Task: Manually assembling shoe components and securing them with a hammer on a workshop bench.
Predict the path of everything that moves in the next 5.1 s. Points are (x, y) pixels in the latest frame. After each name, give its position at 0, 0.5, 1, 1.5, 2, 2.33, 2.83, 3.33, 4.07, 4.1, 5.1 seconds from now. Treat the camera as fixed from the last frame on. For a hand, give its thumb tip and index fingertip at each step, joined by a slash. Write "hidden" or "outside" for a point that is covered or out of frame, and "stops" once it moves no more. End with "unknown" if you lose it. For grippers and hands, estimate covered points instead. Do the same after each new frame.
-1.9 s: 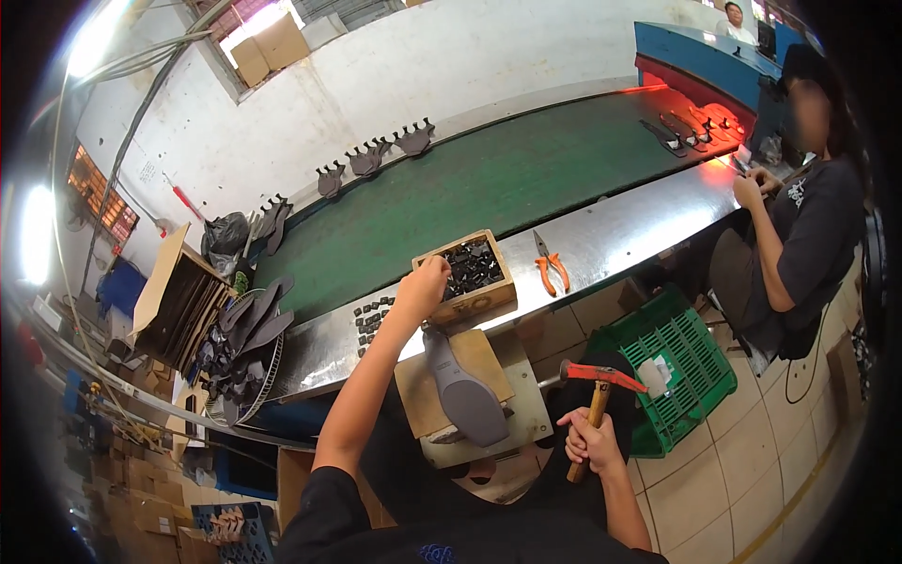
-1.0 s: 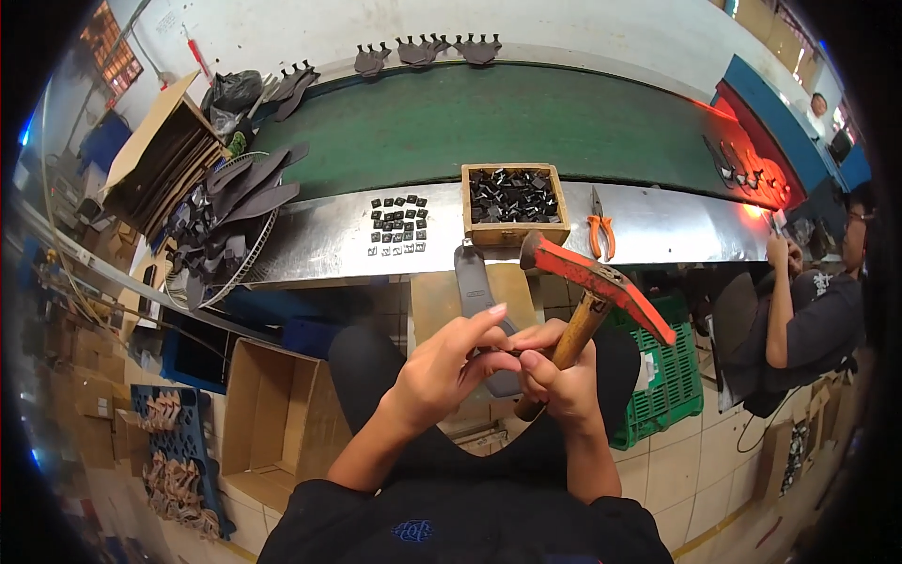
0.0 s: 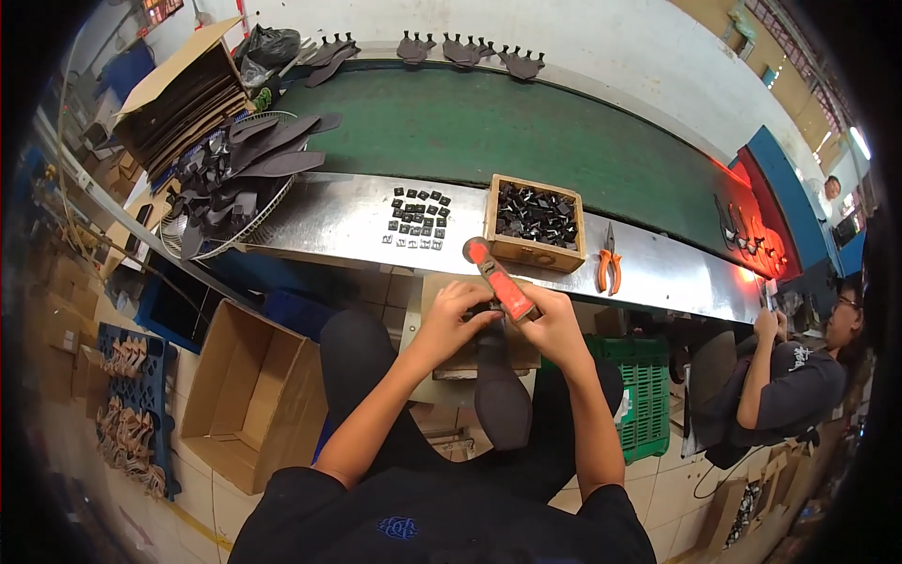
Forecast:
red-headed hammer with wooden handle: (507, 296) (509, 301) (542, 333) (569, 334) (617, 344) (593, 326) (494, 332) (503, 344) stops
dark heeled shoe sole: (498, 378) (500, 378) (499, 380) (497, 378) (499, 377) (499, 386) (497, 499) (491, 512) (229, 86) (229, 83) (241, 116)
small black heel tip: (495, 306) (497, 304) (499, 303) (495, 304) (495, 304) (497, 315) (506, 433) (515, 446) (162, 128) (168, 122) hidden
left hand: (494, 318)/(494, 297) (498, 316)/(500, 295) (497, 317)/(499, 299) (494, 329)/(490, 281) (493, 333)/(470, 261) (493, 333)/(495, 305) (495, 461)/(494, 455) (511, 463)/(523, 487) (175, 121)/(185, 128) (175, 117)/(185, 124) (199, 143)/(196, 130)
right hand: (511, 312)/(509, 294) (510, 322)/(511, 302) (541, 374)/(549, 329) (561, 381)/(579, 333) (574, 385)/(594, 338) (583, 363)/(598, 318) (518, 363)/(508, 335) (539, 435)/(492, 449) (625, 401)/(609, 391) (623, 400)/(608, 390) (626, 400)/(621, 384)

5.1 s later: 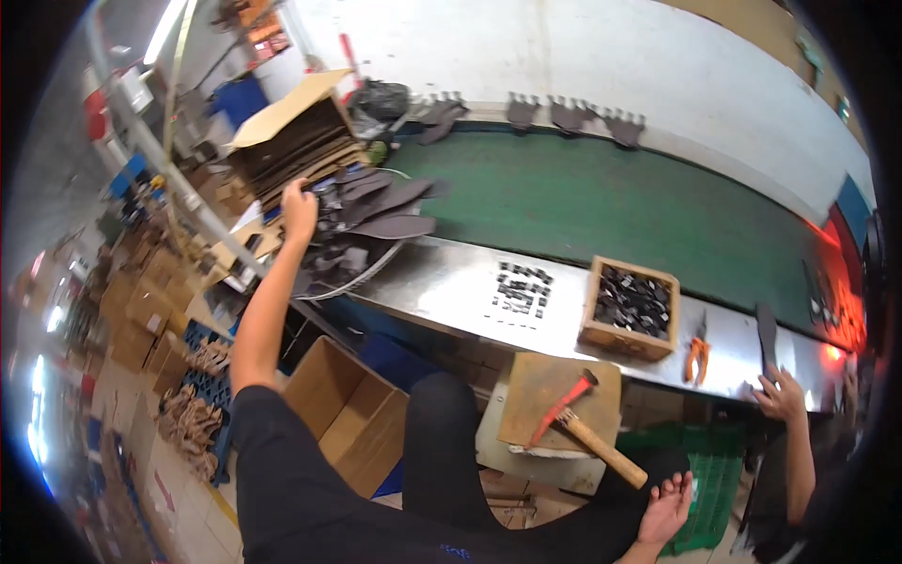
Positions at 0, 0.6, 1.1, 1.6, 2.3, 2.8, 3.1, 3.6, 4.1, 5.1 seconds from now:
red-headed hammer with wooden handle: (579, 429) (579, 429) (579, 429) (627, 439) (668, 489) (692, 472) (679, 467) (654, 440) (618, 381) (626, 392)
dark heeled shoe sole: (767, 336) (759, 342) (517, 482) (473, 440) (664, 472) (664, 472) (664, 472) (569, 430) (556, 459) (544, 466)
small black heel tip: hidden hidden hidden hidden hidden (654, 426) (625, 460) (617, 427) (591, 380) (585, 387)
left hand: (311, 196)/(308, 183) (495, 392)/(500, 377) (567, 434)/(566, 416) (522, 443)/(442, 336) (625, 311)/(626, 305) (645, 422)/(648, 409) (617, 451)/(624, 433) (593, 358)/(588, 341) (583, 403)/(580, 384) (583, 400)/(587, 382)
right hand: (689, 489)/(688, 472) (771, 373)/(777, 376) (553, 528)/(554, 479) (612, 463)/(626, 462) (656, 483)/(642, 498) (664, 465)/(663, 440) (627, 470)/(632, 451) (619, 441)/(623, 428) (597, 390)/(604, 367) (615, 411)/(614, 397)

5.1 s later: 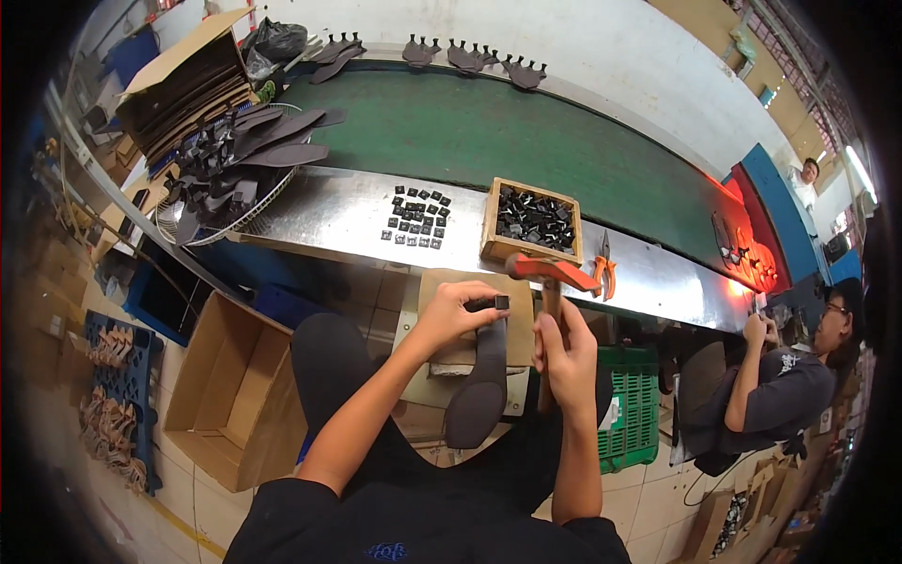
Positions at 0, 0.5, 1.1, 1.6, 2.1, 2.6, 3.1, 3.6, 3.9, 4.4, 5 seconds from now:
red-headed hammer with wooden handle: (551, 299) (545, 326) (555, 351) (625, 362) (569, 317) (502, 337) stops
dark heeled shoe sole: (482, 381) (487, 387) (488, 383) (486, 380) (485, 389) (470, 485) (491, 498) (465, 457) (337, 119) (284, 111) (277, 119)
small black heel tip: (502, 302) (502, 306) (500, 305) (498, 303) (496, 336) (490, 417) (510, 442) (461, 372) (257, 130) hidden hidden
left hand: (502, 315)/(502, 297) (502, 317)/(503, 301) (497, 341)/(483, 259) (495, 339)/(480, 259) (490, 353)/(497, 336) (486, 444)/(487, 445) (506, 464)/(516, 488) (463, 385)/(481, 396) (270, 130)/(279, 133) (281, 119)/(259, 124) (273, 140)/(256, 134)
right hand: (541, 319)/(536, 307) (543, 350)/(554, 314) (553, 373)/(562, 347) (578, 386)/(603, 347) (555, 331)/(566, 303) (505, 390)/(497, 367) (538, 435)/(479, 442) (564, 390)/(532, 380) (643, 383)/(627, 373) (626, 395)/(626, 381) (627, 396)/(627, 381)

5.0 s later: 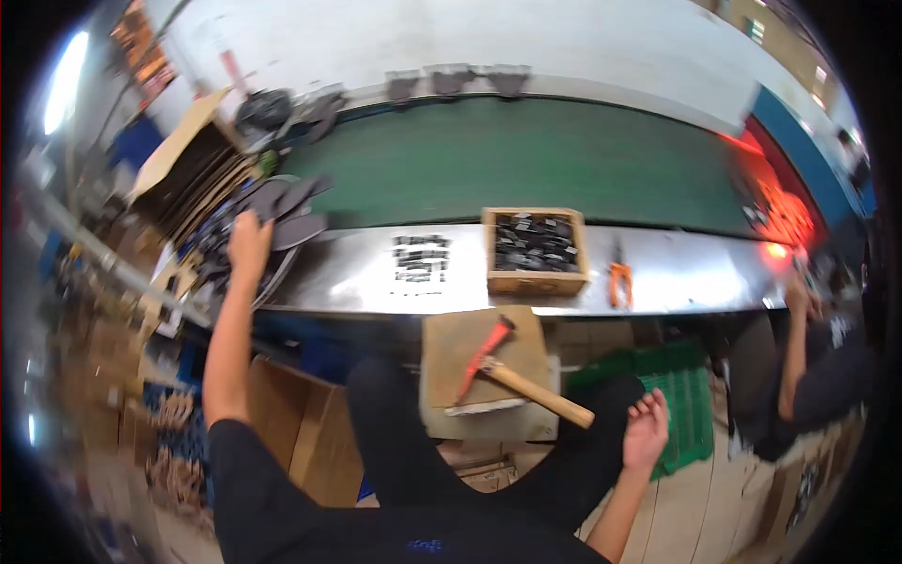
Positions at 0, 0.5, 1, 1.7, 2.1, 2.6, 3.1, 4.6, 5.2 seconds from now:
red-headed hammer with wooden handle: (510, 378) (510, 378) (592, 394) (627, 384) (627, 382) (636, 386) (655, 407) (700, 418) (706, 425)
square tan work pad: (483, 355) (483, 355) (489, 363) (491, 374) (491, 375) (494, 377) (495, 374) (481, 377) (481, 377)
small black heel tip: hidden hidden hidden hidden hidden hidden hidden (637, 414) (666, 414)
left hand: (269, 221)/(253, 218) (415, 332)/(409, 318) (471, 331)/(462, 318) (478, 343)/(472, 329) (478, 345)/(471, 331) (476, 348)/(470, 332) (474, 331)/(471, 314) (625, 412)/(643, 398) (679, 402)/(703, 376)
right hand: (658, 405)/(656, 389) (614, 342)/(607, 349) (573, 408)/(579, 411) (608, 399)/(601, 403) (609, 396)/(602, 400) (615, 402)/(608, 405) (624, 419)/(617, 421) (640, 424)/(646, 398) (668, 423)/(670, 417)

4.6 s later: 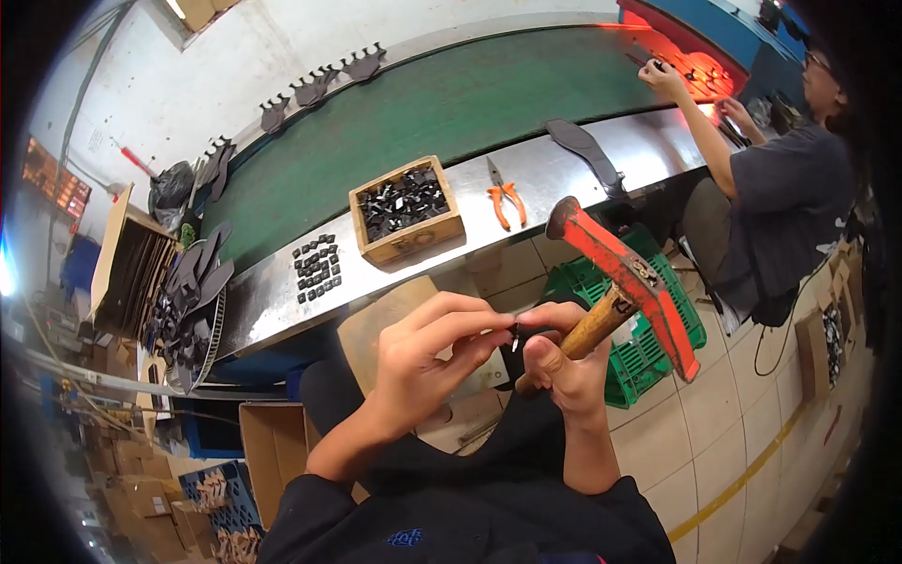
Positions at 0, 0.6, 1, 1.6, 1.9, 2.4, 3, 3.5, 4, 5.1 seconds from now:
red-headed hammer with wooden handle: (603, 316) (660, 315) (661, 367) (601, 344) (420, 281) (374, 320) (379, 318) (372, 346) (353, 361) (359, 361)
dark heeled shoe sole: (588, 152) (588, 152) (580, 146) (426, 357) (425, 388) (425, 385) (421, 385) (425, 384) (432, 384) (384, 494)
small black heel tip: (514, 334) (593, 320) (606, 371) (537, 332) (399, 301) (394, 311) (388, 321) (387, 320) (388, 319) (398, 431)
left hand: (497, 336)/(506, 314) (596, 303)/(616, 264) (623, 189)/(608, 174) (402, 276)/(397, 261) (402, 325)/(394, 312) (397, 331)/(392, 313) (394, 330)/(392, 314) (393, 330)/(390, 314) (407, 346)/(351, 292) (393, 456)/(427, 457)
right hand: (525, 344)/(525, 313) (598, 329)/(600, 322) (615, 377)/(613, 372) (552, 337)/(555, 331) (410, 307)/(409, 296) (397, 321)/(383, 309) (408, 344)/(404, 315) (406, 372)/(393, 324) (409, 371)/(391, 334) (405, 391)/(395, 358)

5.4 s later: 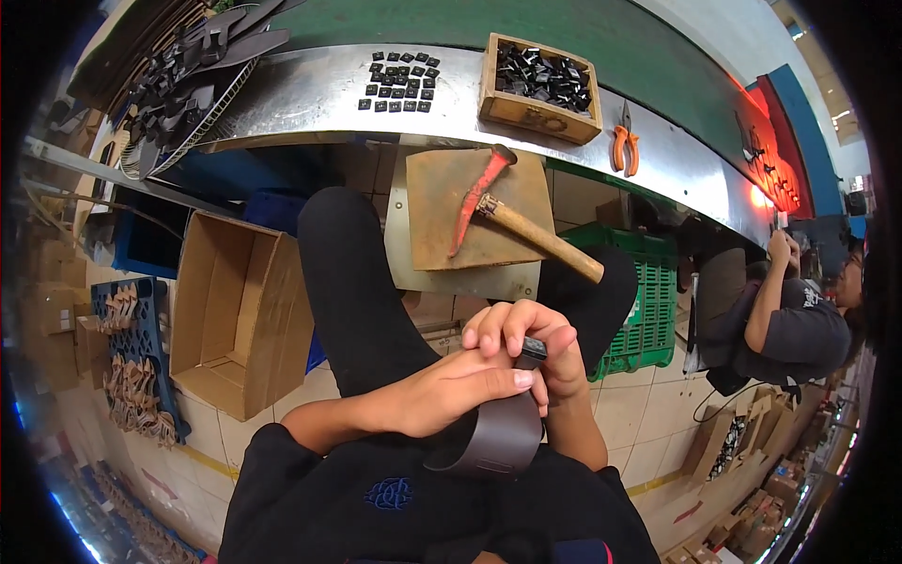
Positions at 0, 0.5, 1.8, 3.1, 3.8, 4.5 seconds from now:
red-headed hammer with wooden handle: (513, 221) (513, 221) (626, 232) (507, 232) (507, 232) (526, 237)
dark heeled shoe sole: (505, 430) (492, 420) (510, 262) (494, 408) (504, 414) (458, 321)
small black heel tip: (533, 347) (524, 342) (493, 182) (510, 317) (527, 327) (391, 149)
left hand: (527, 375)/(538, 410) (518, 369)/(530, 405) (489, 208)/(489, 171) (503, 352)/(504, 364) (521, 355)/(535, 384) (414, 172)/(443, 185)
right hand: (578, 329)/(502, 353) (565, 323)/(501, 347) (605, 288)/(595, 263) (525, 314)/(486, 301) (569, 309)/(498, 330) (550, 270)/(565, 253)

